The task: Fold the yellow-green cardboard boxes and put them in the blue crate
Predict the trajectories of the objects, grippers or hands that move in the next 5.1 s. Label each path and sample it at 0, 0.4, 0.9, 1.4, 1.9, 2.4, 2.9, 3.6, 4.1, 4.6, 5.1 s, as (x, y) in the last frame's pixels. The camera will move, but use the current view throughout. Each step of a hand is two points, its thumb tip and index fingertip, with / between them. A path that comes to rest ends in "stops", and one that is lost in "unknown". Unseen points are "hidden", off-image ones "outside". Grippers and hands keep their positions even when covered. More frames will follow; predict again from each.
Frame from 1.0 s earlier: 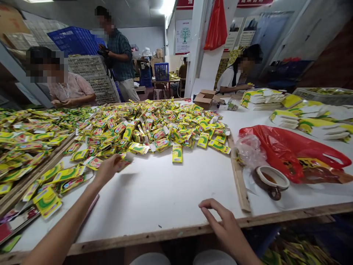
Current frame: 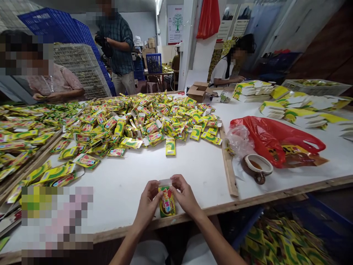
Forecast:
yellow-green cardboard box: (167, 199) (166, 203) (166, 202) (202, 205) hidden hidden hidden hidden hidden hidden hidden
yellow-green cardboard box: hidden (137, 162) (137, 162) (155, 167) (165, 179) (172, 200) (171, 201) (171, 201) hidden hidden hidden
yellow-green cardboard box: (170, 146) (170, 146) (170, 146) (170, 146) (170, 146) (170, 146) (170, 146) (170, 146) (175, 149) (171, 195) (170, 200)
left hand: (163, 191)/(162, 185) (163, 190)/(164, 189) (163, 188)/(164, 188) (154, 174)/(154, 170) (160, 176)/(160, 177) (167, 190)/(169, 189) (169, 188)/(171, 188) (168, 187)/(171, 187) (179, 156)/(174, 151) (168, 193)/(166, 181) (168, 193)/(168, 186)
right hand: (171, 187)/(169, 181) (168, 188)/(166, 189) (167, 185)/(166, 188) (203, 191)/(200, 194) (195, 192)/(191, 188) (175, 190)/(172, 187) (174, 186)/(172, 188) (177, 189)/(175, 190) (220, 199)/(218, 195) (174, 186)/(174, 182) (173, 185)/(171, 182)

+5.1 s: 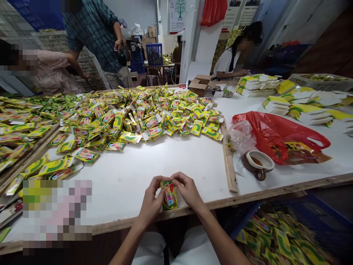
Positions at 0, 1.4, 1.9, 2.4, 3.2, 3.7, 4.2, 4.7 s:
yellow-green cardboard box: hidden hidden hidden (157, 135) (175, 163) (174, 193) stops
left hand: (167, 188)/(167, 180) (94, 134)/(91, 131) unknown

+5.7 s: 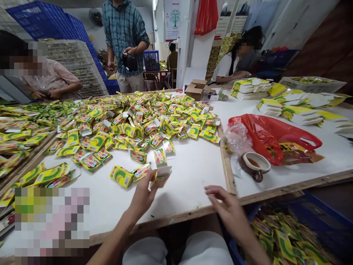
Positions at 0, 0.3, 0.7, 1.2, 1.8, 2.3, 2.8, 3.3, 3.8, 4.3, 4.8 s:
yellow-green cardboard box: (161, 176) (168, 201) (169, 200) (168, 200) (169, 201) (169, 202) hidden hidden hidden hidden hidden
yellow-green cardboard box: (121, 176) (121, 176) (121, 176) (121, 176) (121, 176) (121, 176) (120, 175) (121, 187) (159, 198) (157, 203) (156, 204)
left hand: (159, 183)/(159, 172) (169, 197)/(167, 188) (164, 192)/(166, 187) (164, 191)/(162, 182) (167, 188)/(167, 186) (167, 193)/(168, 190) (131, 171)/(118, 168) (117, 190)/(115, 185) (155, 200)/(152, 186) (156, 196)/(157, 191) (155, 192)/(156, 189)
right hand: (211, 196)/(207, 193) (173, 192)/(171, 184) (171, 187)/(168, 190) (171, 186)/(170, 181) (171, 186)/(169, 186) (171, 189)/(170, 190) (246, 201)/(246, 200) (176, 201)/(174, 204) (165, 196)/(164, 183) (162, 190)/(158, 191) (159, 189)/(156, 191)

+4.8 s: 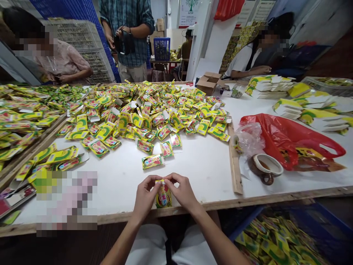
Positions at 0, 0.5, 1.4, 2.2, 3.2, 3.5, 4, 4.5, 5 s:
yellow-green cardboard box: (163, 194) (180, 194) hidden hidden hidden hidden hidden hidden hidden
yellow-green cardboard box: (152, 161) (152, 161) (172, 193) (170, 192) hidden hidden hidden hidden hidden
yellow-green cardboard box: (145, 146) (145, 146) (145, 146) (145, 146) (148, 147) (168, 181) (171, 191) stops
left hand: (162, 181)/(163, 179) (159, 177)/(162, 175) (170, 189)/(170, 180) (167, 177)/(167, 177) (146, 148)/(145, 146) (168, 177)/(172, 175) (169, 184)/(166, 176) (169, 182)/(168, 176) (170, 179)/(169, 177)
right hand: (166, 179)/(163, 181) (186, 184)/(182, 183) (177, 186)/(175, 179) (171, 175)/(170, 177) (236, 203)/(232, 199) (179, 184)/(177, 176) (176, 182)/(173, 180) (176, 178)/(174, 175) (175, 175)/(173, 178)

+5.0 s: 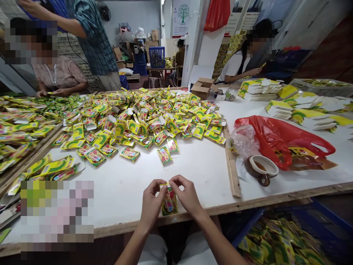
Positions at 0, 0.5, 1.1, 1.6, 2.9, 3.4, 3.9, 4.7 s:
yellow-green cardboard box: (164, 155) (164, 155) (164, 155) (165, 153) (170, 200) (171, 199) hidden hidden
yellow-green cardboard box: (130, 154) (130, 154) (130, 154) (130, 154) (130, 154) (130, 154) (130, 154) (172, 201)
left hand: (167, 186)/(166, 184) (166, 187)/(166, 186) (167, 188)/(168, 188) (157, 162)/(173, 156) (168, 187)/(169, 185) (168, 189)/(170, 187) (131, 153)/(124, 151) (169, 190)/(167, 187)
right hand: (171, 182)/(170, 185) (170, 182)/(171, 187) (170, 186)/(169, 188) (268, 217)/(267, 215) (173, 185)/(170, 186) (170, 185)/(168, 187) (260, 211)/(257, 206) (177, 190)/(175, 183)

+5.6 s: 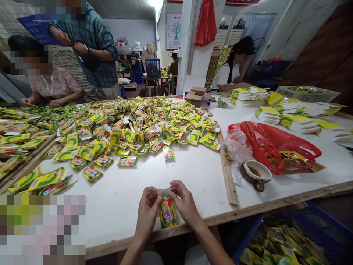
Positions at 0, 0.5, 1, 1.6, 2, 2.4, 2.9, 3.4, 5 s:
yellow-green cardboard box: (167, 210) (168, 211) (181, 210) hidden hidden hidden hidden hidden hidden
yellow-green cardboard box: (127, 161) (127, 161) (127, 161) (150, 182) (172, 205) (172, 211) (172, 210) (205, 213) hidden
yellow-green cardboard box: (168, 154) (168, 154) (168, 154) (168, 154) (168, 154) (168, 154) (168, 154) (168, 154) (171, 208)
left hand: (163, 196)/(160, 194) (165, 194)/(166, 193) (157, 191)/(160, 189) (156, 181)/(149, 169) (170, 197)/(163, 186) (167, 197)/(168, 194) (169, 194)/(169, 194) (171, 188)/(175, 185) (167, 198)/(167, 194)
right hand: (171, 192)/(169, 187) (168, 192)/(167, 193) (185, 195)/(182, 197) (194, 201)/(192, 200) (177, 195)/(177, 188) (176, 192)/(174, 190) (174, 192)/(173, 194) (210, 199)/(207, 199) (175, 194)/(171, 189)

